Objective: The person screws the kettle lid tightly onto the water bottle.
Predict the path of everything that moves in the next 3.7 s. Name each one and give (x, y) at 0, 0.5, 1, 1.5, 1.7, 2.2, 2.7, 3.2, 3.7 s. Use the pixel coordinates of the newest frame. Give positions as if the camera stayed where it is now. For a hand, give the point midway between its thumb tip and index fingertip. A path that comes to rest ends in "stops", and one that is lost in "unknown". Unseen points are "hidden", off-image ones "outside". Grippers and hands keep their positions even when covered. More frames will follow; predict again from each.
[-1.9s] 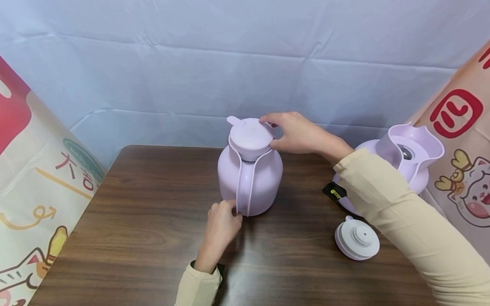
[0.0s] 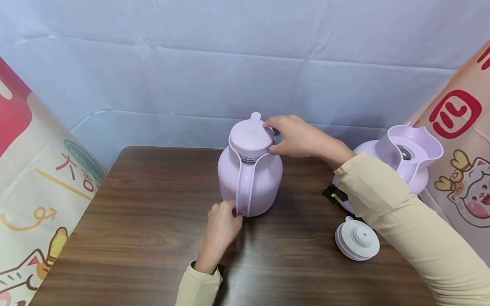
right hand: (273, 137) (275, 138) (274, 134) (276, 137) (278, 138) (285, 133) (282, 127) (284, 132) (286, 132)

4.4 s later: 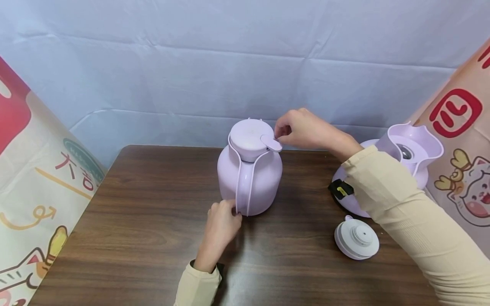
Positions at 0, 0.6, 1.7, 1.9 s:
right hand: (286, 141) (275, 139) stops

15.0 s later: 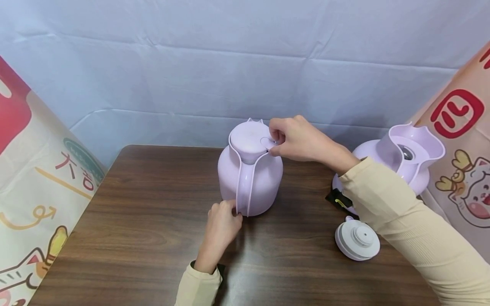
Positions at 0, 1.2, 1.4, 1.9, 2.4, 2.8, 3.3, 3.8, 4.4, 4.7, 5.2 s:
right hand: (281, 146) (278, 148) (278, 148) (276, 149) (274, 150) (274, 151) (276, 150) (282, 158) (287, 182) (283, 193) (277, 199)

